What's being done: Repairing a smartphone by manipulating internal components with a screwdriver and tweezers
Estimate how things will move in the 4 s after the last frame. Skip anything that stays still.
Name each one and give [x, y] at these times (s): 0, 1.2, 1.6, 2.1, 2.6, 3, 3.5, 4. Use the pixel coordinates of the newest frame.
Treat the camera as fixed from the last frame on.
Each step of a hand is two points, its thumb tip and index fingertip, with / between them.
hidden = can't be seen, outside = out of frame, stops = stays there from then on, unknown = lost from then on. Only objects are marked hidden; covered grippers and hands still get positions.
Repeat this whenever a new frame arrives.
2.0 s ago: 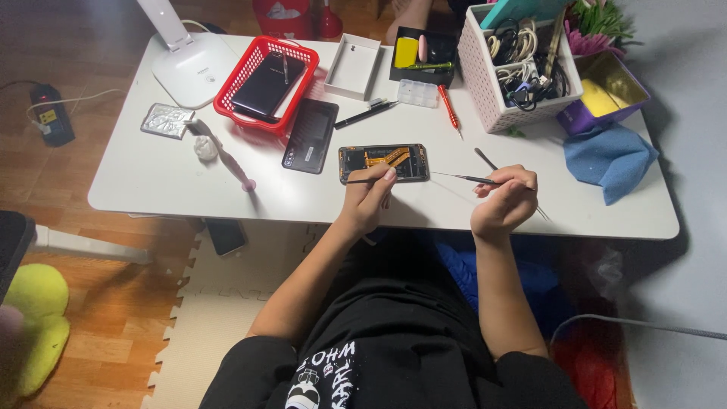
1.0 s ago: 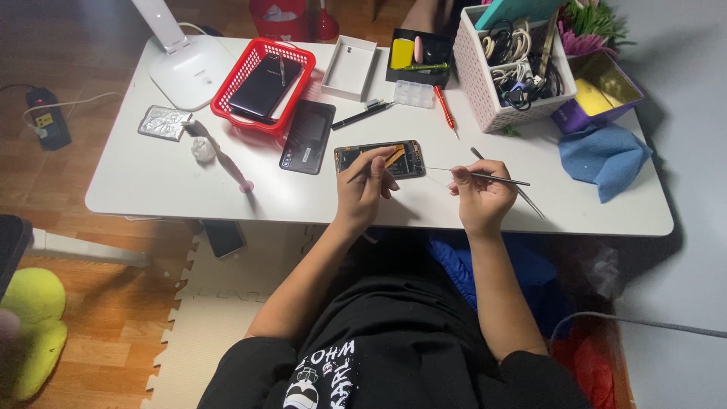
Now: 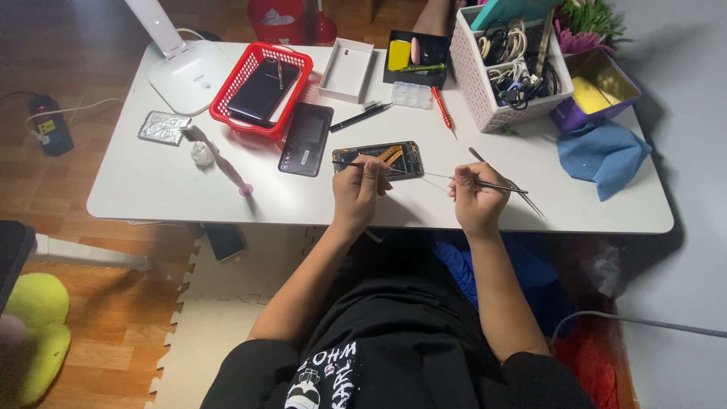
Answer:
thin dark-handled metal pry tool: [358, 165] [365, 167] [362, 167] [362, 167] [363, 166] [378, 176] [421, 187] [464, 198]
thin dark-handled metal pry tool: [484, 184] [484, 184] [485, 184] [487, 184] [484, 185] [471, 191] [453, 200] [463, 190]
left hand: [373, 161]/[390, 171] [379, 162]/[393, 174] [377, 162]/[391, 174] [376, 162]/[389, 175] [377, 161]/[391, 175] [388, 164]/[404, 168] [445, 223]/[445, 186] [301, 387]/[218, 323]
right hand: [461, 162]/[458, 180] [463, 162]/[458, 181] [463, 161]/[458, 182] [468, 161]/[460, 181] [463, 161]/[457, 182] [451, 185]/[443, 157] [430, 177]/[422, 177] [440, 164]/[433, 170]

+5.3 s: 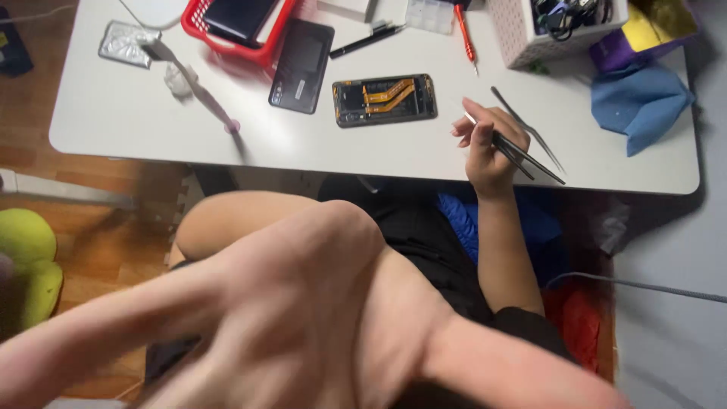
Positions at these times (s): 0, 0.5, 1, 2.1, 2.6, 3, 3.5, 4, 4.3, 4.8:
thin dark-handled metal pry tool: [508, 157] [516, 149] [519, 147] [504, 128] [435, 164] [436, 166] [350, 84] [356, 91] [369, 93] [367, 91]
thin dark-handled metal pry tool: [517, 150] [526, 137] [527, 142] [510, 109] [478, 118] [490, 125] [526, 115] [522, 115] [519, 118] [504, 122]
left hand: [423, 181]/[415, 154] [459, 129]/[473, 110] [460, 122]/[462, 125] [462, 133]/[464, 126] [459, 132]/[462, 140] [452, 138]/[459, 141] [402, 99]/[387, 82] [384, 88]/[393, 86] [392, 90]/[407, 92] [390, 91]/[406, 84]
right hand: [486, 122]/[464, 107] [473, 112]/[461, 133] [479, 115]/[472, 120] [459, 134]/[459, 92] [451, 134]/[454, 119] [458, 132]/[457, 129] [487, 105]/[475, 110] [483, 106]/[472, 113] [478, 109]/[468, 115] [464, 114]/[458, 118]

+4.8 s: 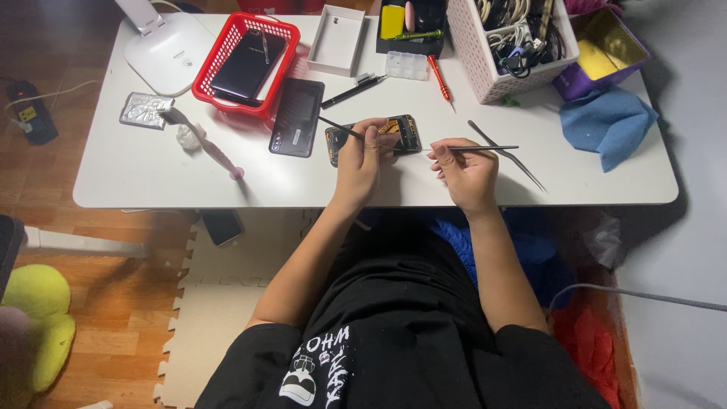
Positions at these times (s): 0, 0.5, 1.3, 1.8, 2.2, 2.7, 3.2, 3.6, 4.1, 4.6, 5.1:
thin dark-handled metal pry tool: [348, 131] [347, 131] [431, 210] [459, 171] [474, 168] [435, 159] stops
thin dark-handled metal pry tool: [475, 148] [464, 155] [448, 197] [472, 163] [480, 140] hidden hidden hidden hidden hidden hidden
black pen-shaped precision knife: [352, 92] [352, 92] [352, 92] [352, 92] [354, 90] [354, 98] [362, 74] [411, 69] [389, 83] [403, 74] [399, 76]
small clear knife cap: [365, 78] [365, 78] [365, 78] [365, 78] [365, 78] [365, 78] [367, 92] [369, 102] [382, 79] [389, 88] [387, 105]
left hand: [371, 130]/[385, 123] [370, 130]/[384, 121] [427, 159]/[456, 140] [436, 182]/[433, 127] [341, 111]/[334, 97] [320, 110]/[321, 101] [357, 55]/[351, 49] [374, 113]/[374, 103] [387, 86]/[381, 70] [385, 100]/[382, 95] [389, 112]/[383, 100]
right hand: [438, 144]/[435, 148] [430, 152]/[429, 151] [415, 204]/[412, 172] [477, 175]/[464, 159] [464, 147]/[467, 148] [446, 112]/[430, 100] [361, 88]/[370, 89] [403, 58]/[404, 71] [395, 61]/[393, 83] [399, 63]/[399, 72] [380, 82]/[385, 79]

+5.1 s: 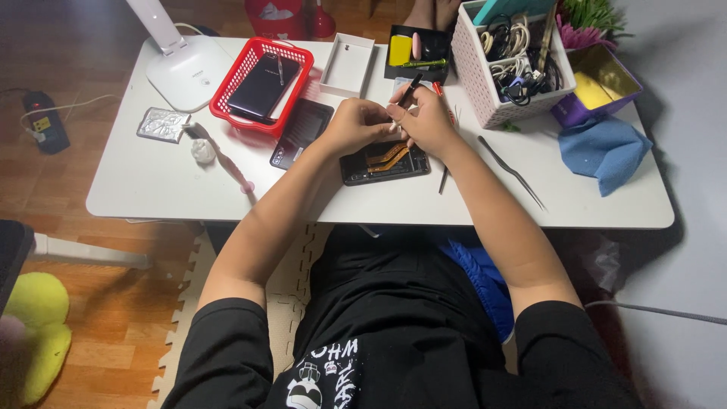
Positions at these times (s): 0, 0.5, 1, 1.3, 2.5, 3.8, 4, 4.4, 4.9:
opened smartphone with orange flex cables: [385, 161] [385, 161] [384, 154] [384, 153] [391, 148] stops
black pen-shaped precision knife: [406, 99] [413, 101] [403, 105] [399, 107] [393, 110] [404, 102] [397, 108] stops
small clear knife cap: [393, 125] [385, 130] hidden hidden hidden [372, 114] stops
left hand: [395, 131]/[389, 121] [385, 147]/[384, 132] [383, 134]/[381, 126] [371, 139]/[371, 133] [373, 127]/[378, 122] [374, 119]/[357, 115] [366, 126]/[355, 114] [373, 129]/[355, 120] [373, 132]/[356, 121]
right hand: [387, 104]/[392, 101] [403, 99]/[408, 102] [387, 105]/[392, 110] [382, 107]/[390, 109] [382, 109]/[384, 110] [395, 98]/[401, 114] [385, 103]/[389, 112] [380, 108]/[385, 117] [380, 107]/[386, 117]

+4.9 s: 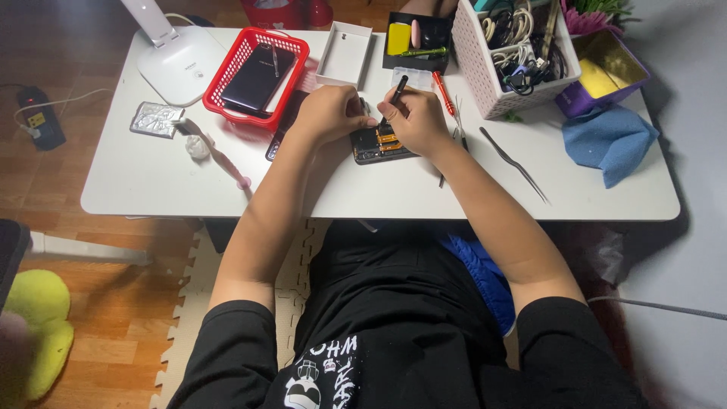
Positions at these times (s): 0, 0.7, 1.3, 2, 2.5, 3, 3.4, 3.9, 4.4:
black pen-shaped precision knife: [392, 102] [397, 98] [403, 93] [414, 88] [421, 85] [429, 77] [417, 85] [413, 98] [428, 107]
right hand: [379, 99]/[385, 109] [381, 97]/[389, 107] [388, 93]/[395, 106] [399, 90]/[406, 99] [409, 85]/[422, 94] [415, 77]/[421, 88] [404, 88]/[410, 96] [400, 99]/[406, 103] [415, 106]/[412, 105]

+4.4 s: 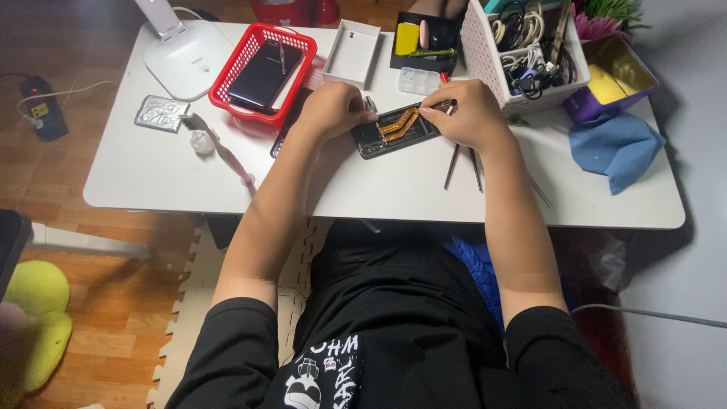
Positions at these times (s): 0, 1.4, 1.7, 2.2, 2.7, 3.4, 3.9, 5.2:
black pen-shaped precision knife: [437, 108] [439, 104] [439, 104] [440, 109] [441, 104] [435, 81] [429, 85] [427, 90]
right hand: [424, 107]/[421, 105] [421, 111]/[414, 112] [423, 108]/[415, 108] [423, 113]/[412, 108] [427, 107]/[418, 107] [430, 74]/[426, 79] [426, 77]/[421, 89] [423, 81]/[418, 92]

